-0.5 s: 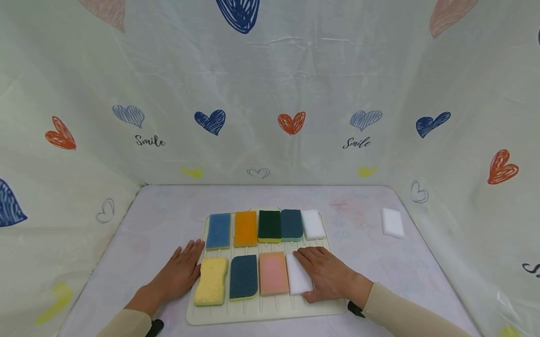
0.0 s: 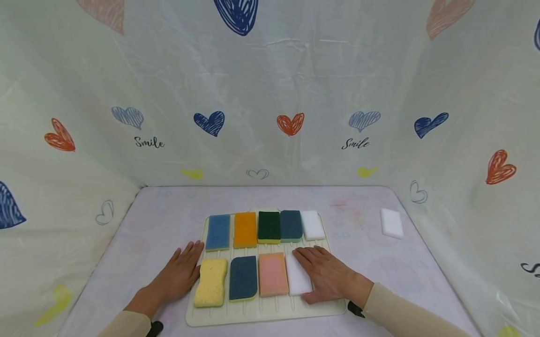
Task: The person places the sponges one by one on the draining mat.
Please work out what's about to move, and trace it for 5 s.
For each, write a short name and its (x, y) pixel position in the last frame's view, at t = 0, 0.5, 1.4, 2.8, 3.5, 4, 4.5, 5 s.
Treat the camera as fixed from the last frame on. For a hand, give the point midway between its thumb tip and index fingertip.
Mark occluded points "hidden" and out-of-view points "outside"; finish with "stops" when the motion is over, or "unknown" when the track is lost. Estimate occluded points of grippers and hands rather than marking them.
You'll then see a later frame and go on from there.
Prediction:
white sponge: (391, 223) (391, 223) hidden (391, 220) (394, 222) (386, 217) (363, 228) (336, 256)
right hand: (294, 276) (308, 263) (375, 226) (396, 224) (401, 228) (390, 221) (364, 230) (335, 258)

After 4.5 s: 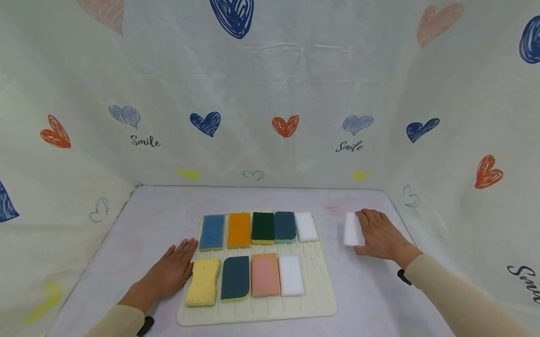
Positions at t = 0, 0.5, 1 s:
white sponge: (354, 229) (327, 257) (316, 270)
right hand: (357, 232) (327, 259) (315, 273)

